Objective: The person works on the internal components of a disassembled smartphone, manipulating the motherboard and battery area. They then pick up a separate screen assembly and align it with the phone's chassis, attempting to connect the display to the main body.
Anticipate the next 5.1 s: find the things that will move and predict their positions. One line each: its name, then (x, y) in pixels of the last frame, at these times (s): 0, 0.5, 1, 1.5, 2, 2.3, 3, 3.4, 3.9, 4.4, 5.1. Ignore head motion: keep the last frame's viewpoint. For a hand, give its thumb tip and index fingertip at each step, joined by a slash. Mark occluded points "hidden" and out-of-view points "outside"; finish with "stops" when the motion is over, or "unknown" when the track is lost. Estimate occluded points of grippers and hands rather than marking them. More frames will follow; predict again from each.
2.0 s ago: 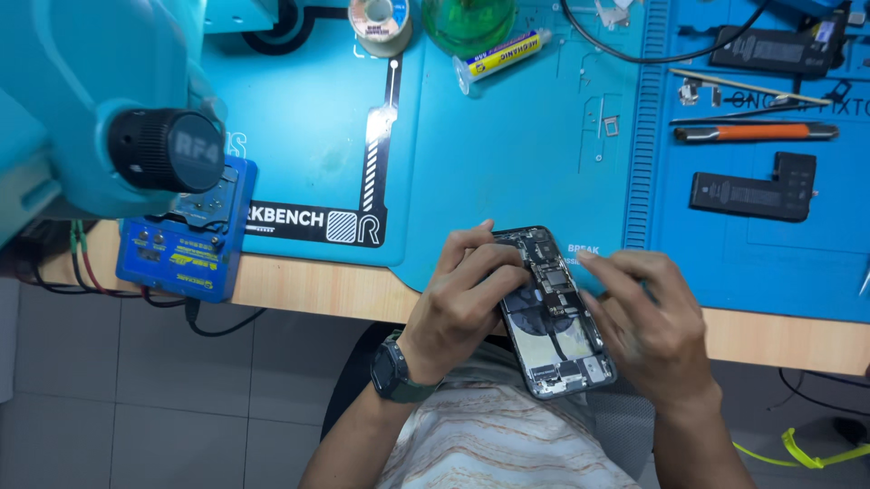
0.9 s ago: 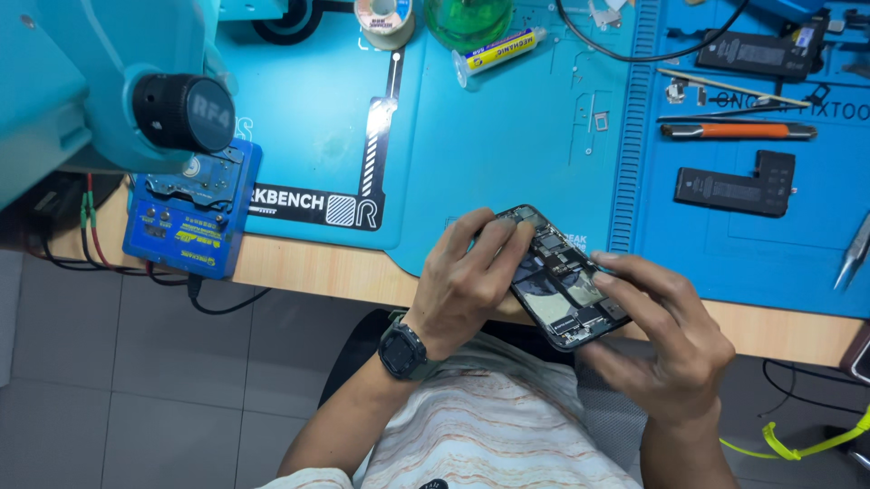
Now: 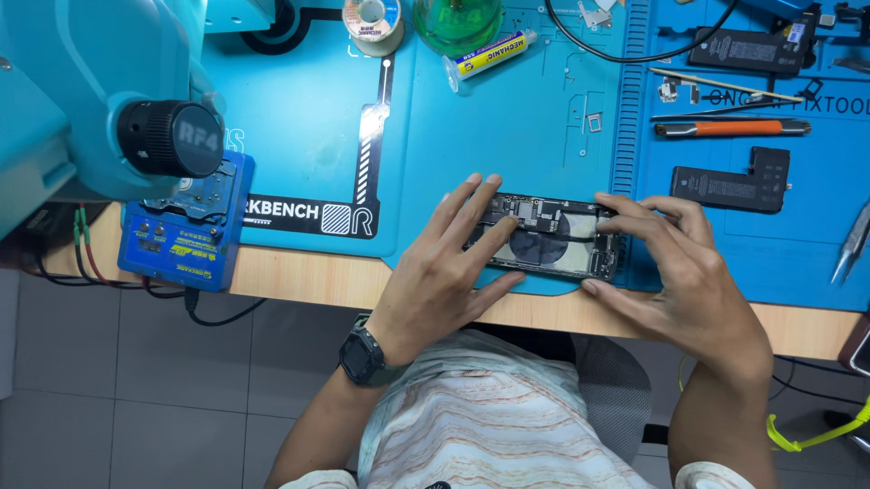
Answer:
black L-shaped phone battery: (735, 187) (735, 187) (735, 187) (630, 297) (557, 268) (555, 260) (610, 275) (555, 264) (552, 258) (550, 253) (553, 250)
left hand: (525, 277)/(518, 220) (539, 271)/(533, 206) (547, 289)/(528, 213) (563, 329)/(551, 281) (522, 272)/(542, 267) (527, 269)/(544, 260) (567, 291)/(579, 273) (520, 273)/(539, 264) (516, 269)/(538, 265) (526, 274)/(537, 264) (520, 268)/(537, 265)
right hand: (589, 288)/(598, 223) (730, 219)/(808, 176) (736, 220)/(796, 144) (632, 339)/(680, 271) (558, 304)/(604, 250) (557, 291)/(595, 239) (605, 312)/(656, 247) (554, 293)/(588, 249) (552, 286)/(601, 262) (556, 279)/(599, 258) (567, 278)/(617, 248)

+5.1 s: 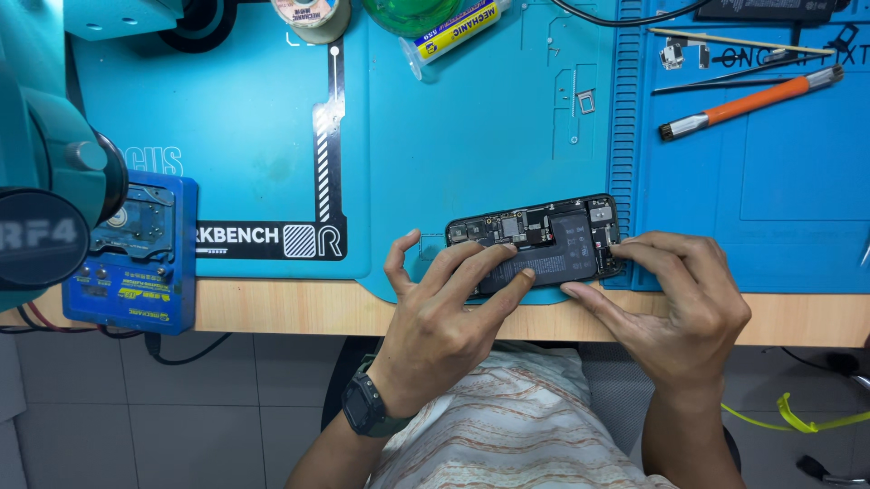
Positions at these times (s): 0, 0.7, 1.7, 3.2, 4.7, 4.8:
small silver metal bracket: hidden (611, 236) (706, 207) (700, 191) stops
right hand: (564, 282)/(618, 247) (619, 248)/(618, 230) (717, 207)/(722, 197) (586, 278)/(608, 261) (568, 263)/(591, 219) (570, 267)/(596, 221)

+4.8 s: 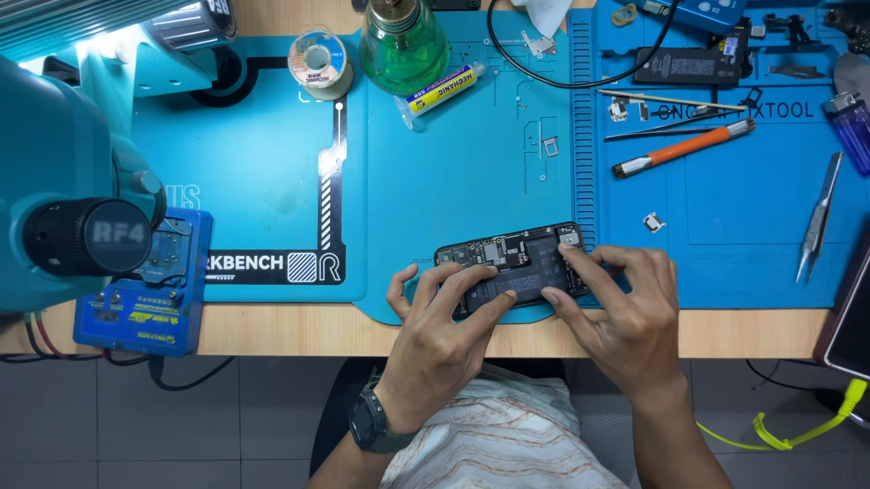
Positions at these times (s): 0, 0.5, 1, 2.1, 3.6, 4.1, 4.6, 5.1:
left hand: (493, 307)/(512, 299) (492, 305)/(512, 297) (491, 305)/(512, 299) (494, 307)/(511, 301) (481, 306)/(490, 298) (483, 311)/(480, 291) (504, 321)/(487, 302) (505, 312)/(492, 299)
right hand: (546, 291)/(566, 249) (563, 305)/(580, 279) (556, 308)/(575, 268) (567, 320)/(570, 265) (559, 297)/(580, 264) (554, 291)/(582, 267) (557, 288)/(579, 278) (521, 291)/(530, 256)

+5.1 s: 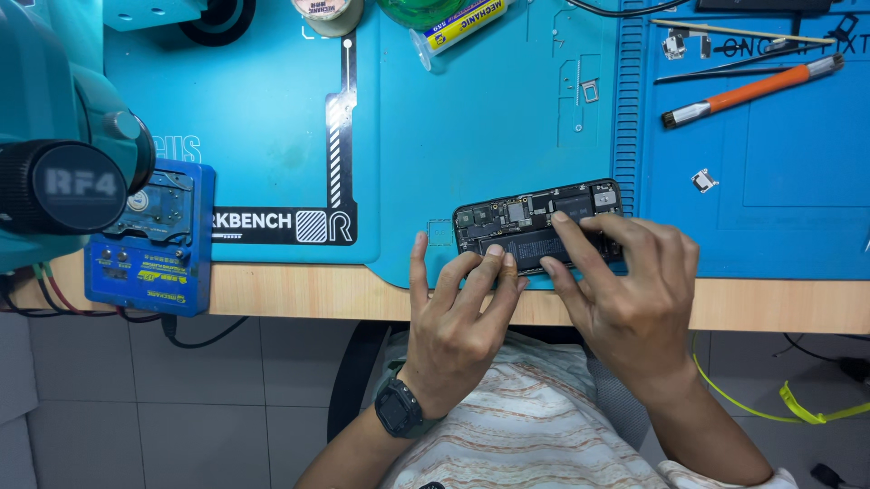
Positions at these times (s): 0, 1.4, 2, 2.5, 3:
open smartphone chassis: (538, 228) (545, 242) (542, 233) (558, 230) (575, 235)
black L-shaped phone battery: (549, 244) (554, 254) (556, 246) (572, 243) (580, 249)
left hand: (527, 279)/(514, 265) (541, 273)/(543, 216) (540, 277)/(540, 241) (551, 281)/(554, 235) (549, 274)/(571, 186)
right hand: (546, 256)/(558, 219) (678, 221)/(715, 187) (586, 257)/(607, 217) (582, 260)/(616, 214) (654, 280)/(691, 242)

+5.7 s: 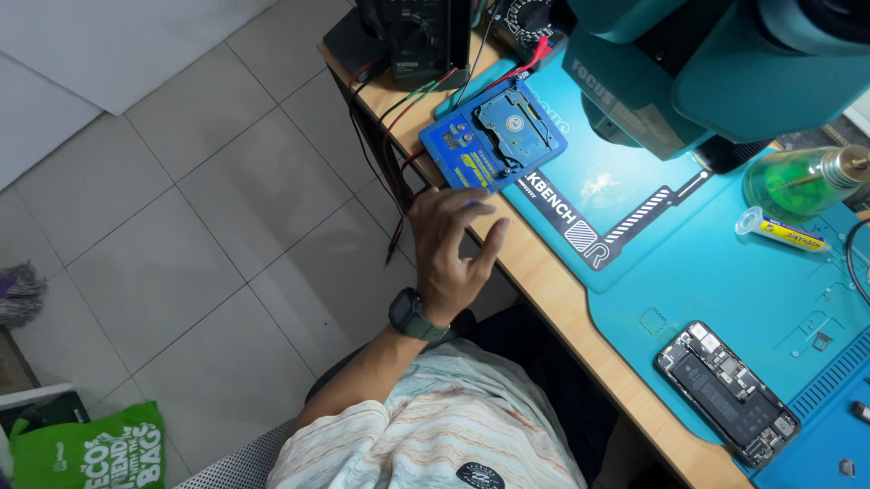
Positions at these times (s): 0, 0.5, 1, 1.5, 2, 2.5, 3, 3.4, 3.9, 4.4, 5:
black phone screen assembly: hidden hidden hidden outside outside outside outside outside outside (859, 368) (853, 372)
left hand: (507, 223)/(498, 220) (596, 271)/(595, 262) (588, 275)/(592, 262) (580, 259)/(584, 232) (566, 264)/(551, 228) (683, 305)/(690, 277) outside (869, 375)/outside (832, 348)/outside (819, 364)/(866, 345) (812, 352)/(836, 349)

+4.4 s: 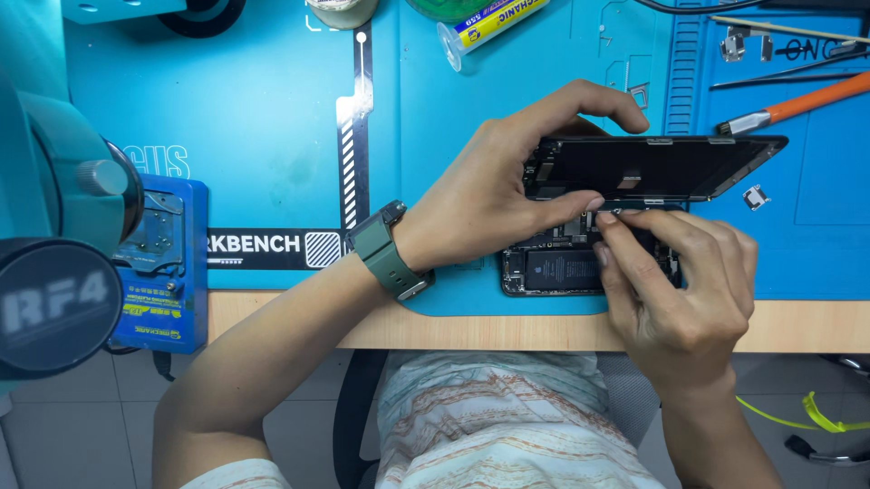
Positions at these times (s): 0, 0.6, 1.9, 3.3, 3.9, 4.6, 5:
black phone screen assembly: (652, 167) (648, 184) (646, 200) (640, 213) (637, 205) stops
left hand: (614, 193)/(638, 132) (596, 186)/(610, 174) (585, 205)/(588, 192) (572, 217)/(581, 199) (579, 210)/(579, 194) (573, 212)/(581, 187) (574, 211)/(581, 186)
right hand: (608, 230)/(602, 217) (589, 256)/(588, 229) (577, 263)/(584, 235) (551, 299)/(592, 243) (551, 298)/(602, 239) (561, 279)/(581, 242) (560, 278)/(581, 243)

